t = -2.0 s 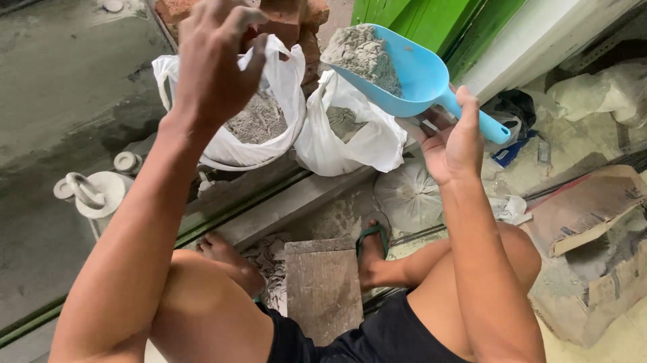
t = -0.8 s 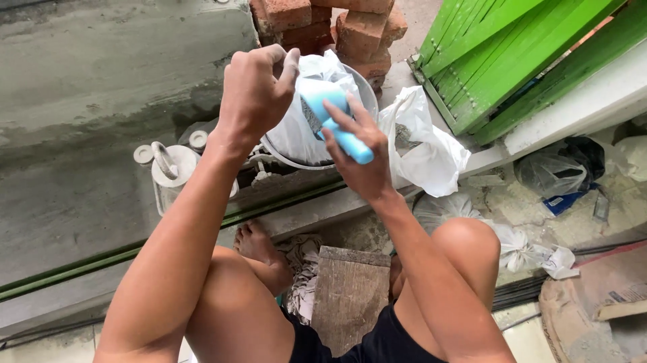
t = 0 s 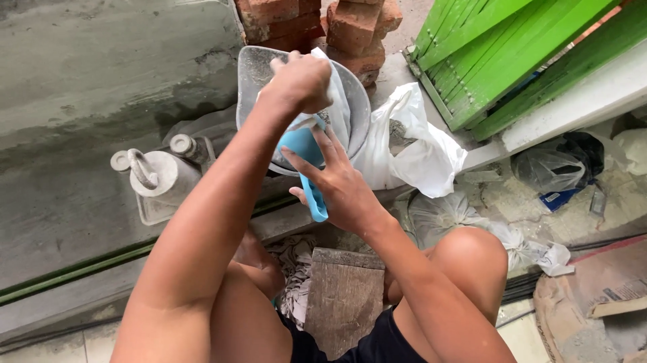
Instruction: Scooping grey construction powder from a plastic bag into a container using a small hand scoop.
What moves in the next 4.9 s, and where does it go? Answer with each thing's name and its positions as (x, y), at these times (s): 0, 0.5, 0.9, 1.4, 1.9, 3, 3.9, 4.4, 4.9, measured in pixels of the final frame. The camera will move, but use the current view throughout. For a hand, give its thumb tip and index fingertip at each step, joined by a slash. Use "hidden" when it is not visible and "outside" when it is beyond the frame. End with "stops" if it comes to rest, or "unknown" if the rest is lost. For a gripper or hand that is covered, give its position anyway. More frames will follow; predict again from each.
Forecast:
blue plastic hand scoop: (303, 153) (325, 128) (330, 112) (319, 126) (318, 112) (316, 127) (336, 113) (485, 118) (455, 153)
translucent white plastic bag: (318, 111) (310, 127) (301, 127) (300, 124) (300, 123) (306, 117) (302, 129) (302, 105) (302, 105)
white plastic bag: (412, 143) (412, 143) (412, 143) (412, 143) (412, 143) (412, 143) (412, 143) (412, 143) (402, 158)
left hand: (335, 99)/(320, 90) (353, 57)/(334, 39) (267, 97)/(260, 120) (268, 80)/(280, 91) (274, 82)/(277, 90) (273, 83)/(276, 72) (267, 67)/(261, 91) (400, 108)/(397, 106) (405, 111)/(419, 93)
right hand: (294, 187)/(283, 151) (324, 154)/(304, 129) (344, 140)/(336, 105) (330, 145)/(322, 111) (323, 130)/(334, 88) (313, 142)/(316, 104) (363, 142)/(368, 102) (524, 132)/(530, 113) (473, 158)/(475, 136)

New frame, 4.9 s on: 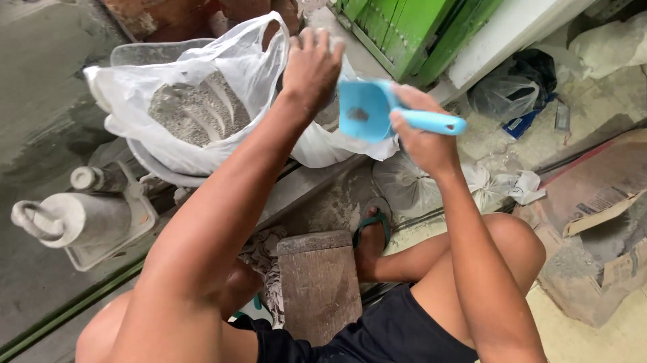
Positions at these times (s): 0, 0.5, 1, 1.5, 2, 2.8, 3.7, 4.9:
blue plastic hand scoop: (376, 111) (337, 113) (345, 119) (366, 112) (367, 110) (349, 102) (427, 69) (191, 121)
white plastic bag: (336, 126) (355, 100) (339, 101) (346, 93) (339, 98) (321, 114) (327, 115) (327, 115)
left hand: (323, 74)/(333, 49) (324, 74)/(316, 86) (323, 62)/(318, 75) (339, 75)/(322, 76) (328, 76)/(332, 80) (319, 55)/(317, 66) (295, 29)/(302, 34) (84, 94)/(123, 96)
right hand: (395, 113)/(393, 86) (330, 124)/(323, 111) (344, 115)/(336, 114) (346, 113)/(341, 105) (336, 102)/(336, 92) (360, 96)/(358, 89) (476, 83)/(465, 61) (204, 126)/(200, 95)

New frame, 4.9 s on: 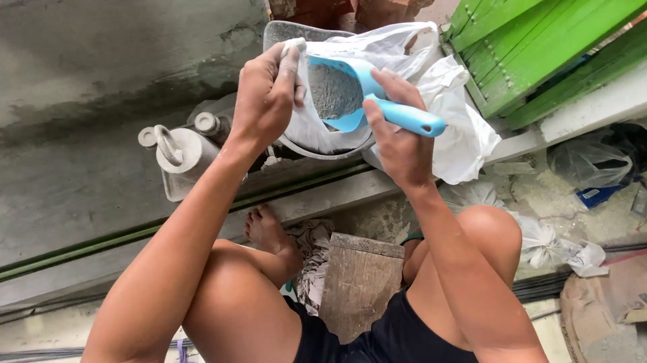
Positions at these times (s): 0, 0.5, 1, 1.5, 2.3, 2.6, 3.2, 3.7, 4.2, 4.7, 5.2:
blue plastic hand scoop: (359, 96) (349, 88) (399, 70) (545, 80) (477, 127) (454, 115) (451, 134) (458, 132) (462, 126) (466, 120) (535, 120)
white plastic bag: (450, 131) (450, 131) (450, 131) (450, 131) (449, 106) (458, 107) (461, 101) (460, 99) (458, 93) (458, 93) (470, 120)
left hand: (297, 49)/(313, 60) (296, 50)/(297, 77) (296, 37)/(291, 37) (451, 128)/(443, 84) (447, 82)/(451, 71) (448, 87)/(460, 69) (450, 93)/(465, 70) (449, 97)/(463, 71) (448, 93)/(452, 91) (453, 82)/(461, 65) (459, 83)/(449, 82)
right hand: (370, 103)/(376, 76) (356, 116)/(344, 98) (435, 96)/(438, 67) (584, 101)/(597, 80) (495, 126)/(491, 111) (441, 125)/(444, 107) (441, 123)/(436, 118) (445, 126)/(440, 118) (444, 116)/(441, 107) (471, 116)/(468, 108) (585, 142)/(576, 125)

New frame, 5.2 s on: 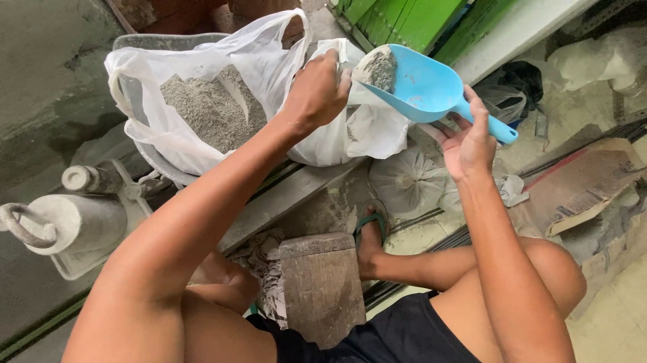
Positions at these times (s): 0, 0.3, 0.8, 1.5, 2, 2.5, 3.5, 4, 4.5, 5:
blue plastic hand scoop: (427, 89) (461, 60) (334, 89) (211, 110) (214, 121) (224, 125) (287, 74) (401, 79) (442, 81) (442, 102)
translucent white plastic bag: (207, 101) (207, 101) (207, 101) (195, 119) (187, 124) (214, 115) (202, 102) stops
white plastic bag: (356, 116) (359, 125) (250, 215) (250, 215) (250, 215) (250, 215) (250, 215) (250, 215) (361, 121) (371, 133)
left hand: (346, 69)/(338, 68) (325, 65)/(309, 89) (177, 94)/(108, 71) (98, 74)/(123, 95) (103, 79)/(58, 49) (145, 81)/(139, 67) (158, 58)/(140, 28) (335, 129)/(317, 87) (349, 133)/(354, 108) (342, 78)/(335, 104)
right hand: (472, 103)/(463, 85) (530, 85)/(505, 63) (413, 98)/(385, 70) (231, 138)/(225, 104) (241, 147)/(221, 111) (254, 153)/(220, 130) (353, 82)/(341, 41) (434, 87)/(443, 61) (504, 90)/(488, 67) (496, 105)/(482, 79)

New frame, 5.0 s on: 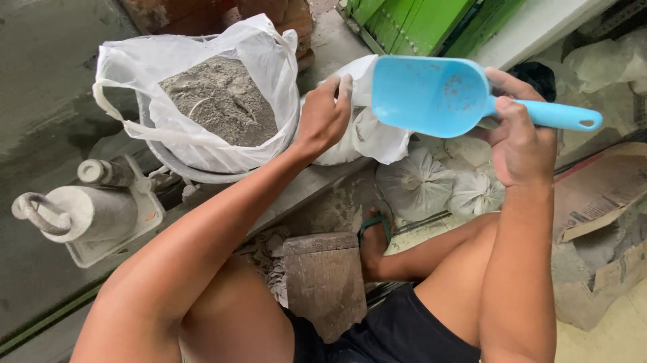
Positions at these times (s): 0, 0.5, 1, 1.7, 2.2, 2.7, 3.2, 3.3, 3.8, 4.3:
blue plastic hand scoop: (447, 99) (396, 122) (377, 124) (377, 110) (377, 102) (377, 105) (377, 108) (384, 109) (453, 88) (386, 63)
white plastic bag: (362, 121) (349, 105) (359, 94) (354, 93) (339, 89) (343, 93) (344, 109) (346, 114) (362, 121) (323, 137)
left hand: (348, 75)/(341, 101) (361, 121)/(358, 107) (371, 94)/(367, 83) (352, 90)/(355, 83) (347, 88)/(348, 81) (348, 89)/(341, 77) (354, 86)/(343, 74) (357, 87)/(343, 78) (353, 100)/(344, 97) (183, 52)/(106, 0)
right hand: (502, 102)/(488, 76) (410, 119)/(404, 99) (356, 118)/(358, 107) (363, 115)/(369, 96) (361, 133)/(367, 119) (354, 101)/(359, 92) (399, 103)/(393, 98) (417, 107)/(409, 101) (511, 103)/(494, 90) (465, 85)/(440, 64)

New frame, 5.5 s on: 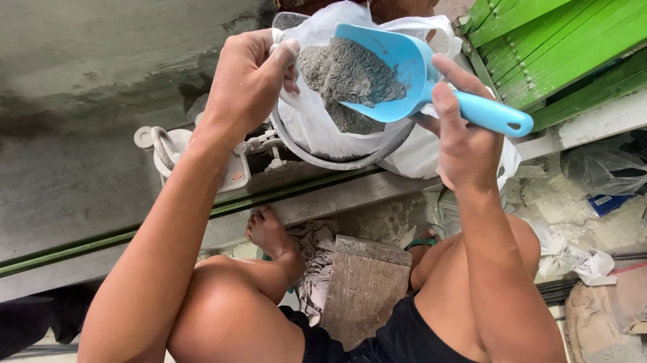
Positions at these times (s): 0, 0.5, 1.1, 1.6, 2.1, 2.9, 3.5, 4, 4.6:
blue plastic hand scoop: (402, 79) (406, 81) (401, 81) (435, 65) (581, 68) (518, 141) (457, 139) (470, 142) (457, 138)
translucent white plastic bag: (339, 96) (344, 94) (344, 93) (342, 89) (361, 78) stops
white plastic bag: (425, 151) (425, 151) (425, 151) (425, 151) (425, 151) (452, 142) (470, 132) (474, 138) (478, 132)
left hand: (295, 42)/(294, 79) (310, 36)/(323, 57) (305, 37)/(313, 62) (296, 22)/(287, 56) (437, 66)/(444, 57) (438, 84)/(455, 86) (473, 76)/(489, 79) (466, 91)/(487, 94) (459, 91)/(474, 92)
right hand: (440, 87)/(434, 61) (446, 102)/(439, 76) (412, 128)/(399, 112) (468, 112)/(471, 83) outside (547, 145)/(545, 130) (445, 133)/(449, 121) (455, 128)/(450, 130) (444, 124)/(441, 122)

